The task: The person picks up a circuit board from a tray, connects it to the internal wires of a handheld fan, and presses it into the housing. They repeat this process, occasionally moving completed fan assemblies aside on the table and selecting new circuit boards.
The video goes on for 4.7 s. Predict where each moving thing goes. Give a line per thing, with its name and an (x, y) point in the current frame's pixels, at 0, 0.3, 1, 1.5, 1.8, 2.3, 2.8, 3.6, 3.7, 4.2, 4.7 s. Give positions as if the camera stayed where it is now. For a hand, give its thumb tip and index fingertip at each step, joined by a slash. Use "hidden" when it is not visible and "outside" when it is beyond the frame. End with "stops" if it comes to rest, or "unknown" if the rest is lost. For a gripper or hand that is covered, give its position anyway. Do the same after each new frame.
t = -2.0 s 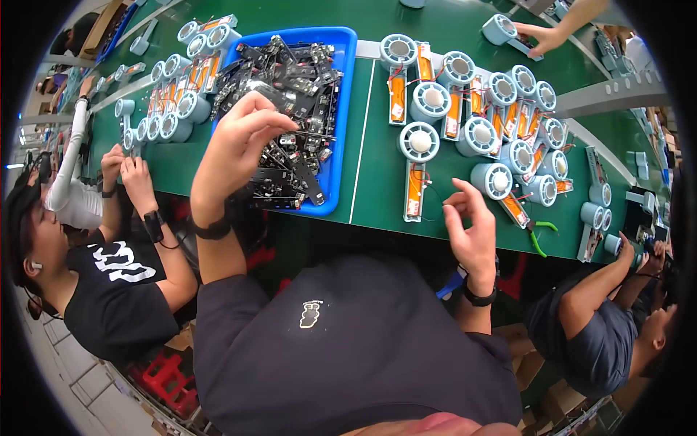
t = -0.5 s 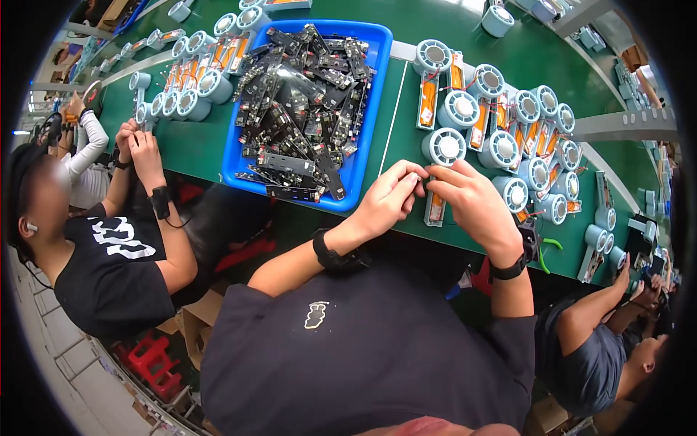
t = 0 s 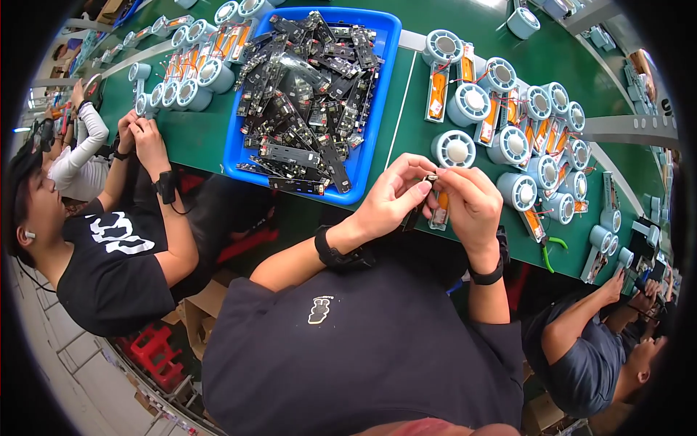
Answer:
black circuit board: (420, 198) (428, 185) (427, 188) (428, 192) (418, 186) (428, 170) (438, 178) (449, 183) (452, 183) (440, 178) (434, 174)
left hand: (427, 184)/(436, 172) (428, 193)/(432, 172) (432, 189)/(432, 182) (437, 195)/(439, 195) (428, 197)/(433, 179) (423, 175)/(438, 155) (434, 187)/(446, 169) (450, 183)/(460, 170) (454, 181)/(464, 170) (440, 183)/(454, 169) (432, 183)/(445, 166)
right hand: (443, 180)/(440, 173) (441, 181)/(442, 177) (440, 185)/(447, 182) (444, 186)/(452, 178) (461, 189)/(469, 177) (468, 171)/(474, 162) (456, 175)/(456, 168) (455, 186)/(451, 173) (458, 184)/(452, 170) (457, 179)/(448, 167) (455, 174)/(452, 166)

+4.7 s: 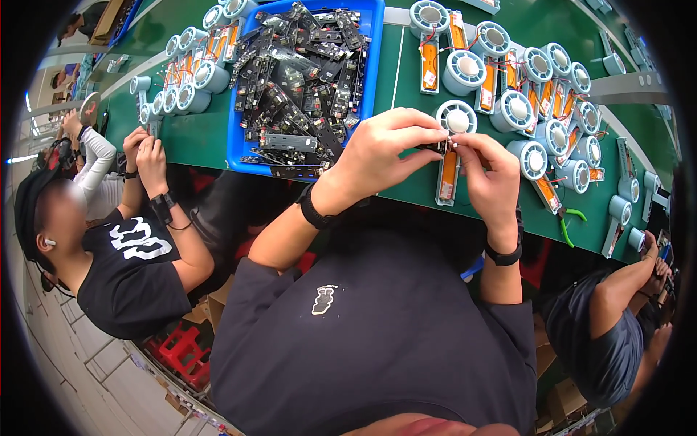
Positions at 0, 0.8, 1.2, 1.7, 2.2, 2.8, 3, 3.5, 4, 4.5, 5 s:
black circuit board: (436, 147) (426, 148) (423, 150) (427, 156) (417, 143) (430, 160) (432, 152) (426, 154) (429, 152) (417, 170) (419, 151)
left hand: (434, 157)/(445, 138) (436, 161)/(441, 136) (437, 164)/(442, 140) (441, 159)/(443, 144) (423, 149)/(427, 130) (436, 171)/(449, 148) (440, 167)/(449, 144) (433, 164)/(440, 147) (435, 159)/(440, 145) (436, 154)/(439, 150) (426, 155)/(427, 145)
right hand: (458, 146)/(454, 137) (452, 146)/(449, 139) (450, 150)/(448, 141) (445, 153)/(444, 142) (464, 185)/(461, 160) (457, 158)/(456, 149) (454, 153)/(454, 144) (444, 156)/(448, 151) (442, 152)/(448, 150) (444, 151)/(457, 152) (449, 172)/(456, 166)

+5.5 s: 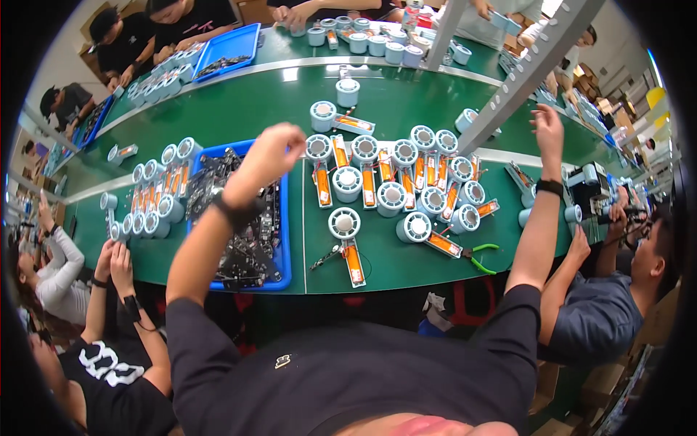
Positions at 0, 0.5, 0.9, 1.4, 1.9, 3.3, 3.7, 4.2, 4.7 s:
light blue handheld fan: (347, 238) (347, 238) (347, 238) (347, 238) (347, 238) (356, 256) (361, 255) (353, 252) (353, 250)
black circuit board: (326, 258) (326, 258) (326, 258) (326, 258) (340, 256) (374, 253) (380, 252) (379, 262) (372, 268)
light blue handheld fan: (335, 119) (342, 117) (292, 175) (306, 188) stops
light blue handheld fan: (470, 122) (482, 136) (520, 119) (484, 155) stops
left hand: (302, 157)/(303, 149) (329, 124)/(337, 109) (307, 174)/(275, 168) (323, 220)/(296, 206) (357, 279)/(350, 255) (366, 253)/(366, 244) (365, 254)/(366, 245) (361, 257)/(359, 250) (362, 265)/(359, 257)
right hand: (538, 111)/(535, 103) (487, 138)/(491, 128) (513, 122)/(517, 126) (481, 168)/(485, 170) (406, 251)/(406, 251) (375, 259)/(372, 243) (384, 257)/(381, 240) (386, 261)/(387, 244) (379, 272)/(377, 253)

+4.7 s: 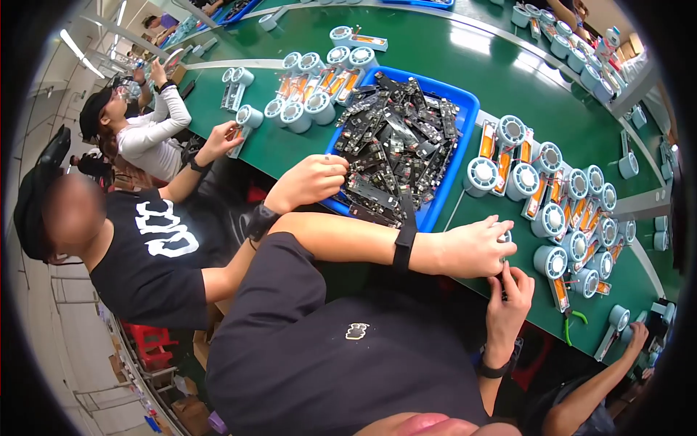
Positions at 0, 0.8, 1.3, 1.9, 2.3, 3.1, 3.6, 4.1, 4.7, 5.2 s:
light blue handheld fan: (502, 256) (545, 245) (560, 105) (595, 146) stops
black circuit board: (503, 281) (546, 264) (570, 118) (606, 157) stops
light blue handheld fan: (484, 166) (484, 166) (484, 166) (484, 166) (477, 163) (499, 244) (503, 234) stops
black circuit board: hidden hidden hidden hidden hidden hidden hidden (479, 247) (480, 255) (450, 236)
left hand: (488, 268)/(489, 260) (499, 238)/(503, 236) (543, 98)/(545, 97) (514, 137)/(506, 121) (491, 195)/(479, 155) (488, 232)/(503, 237) (394, 141)/(405, 132) (474, 250)/(479, 241) (485, 263)/(495, 228) (463, 244)/(463, 207)
right hand: (494, 283)/(505, 265) (520, 289)/(512, 279) (510, 283)/(507, 280) (507, 285)/(504, 282) (512, 285)/(508, 282) (516, 286)/(512, 281) (510, 286)/(507, 280) (506, 263)/(508, 255) (494, 270)/(495, 262) (517, 258)/(521, 250)

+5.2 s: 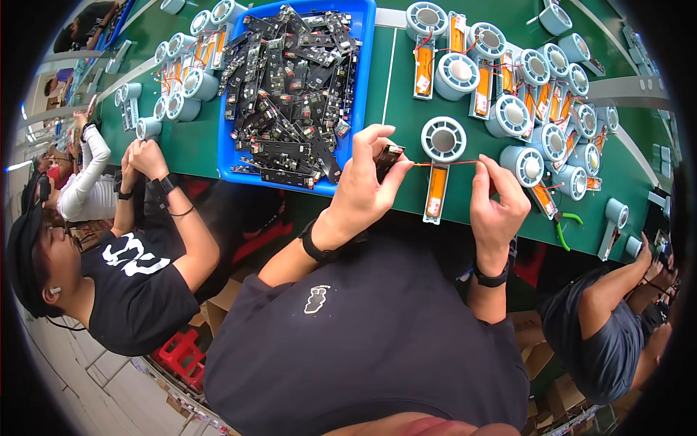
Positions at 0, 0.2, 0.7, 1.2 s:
black circuit board: (387, 162) (399, 169) (424, 174) (422, 179)
left hand: (407, 166)/(390, 124) (419, 176)/(407, 129) (428, 171)/(438, 151) (427, 174)/(434, 155)
right hand: (481, 167)/(483, 156) (469, 171)/(469, 159) (441, 175)/(440, 164) (437, 170)/(439, 162)

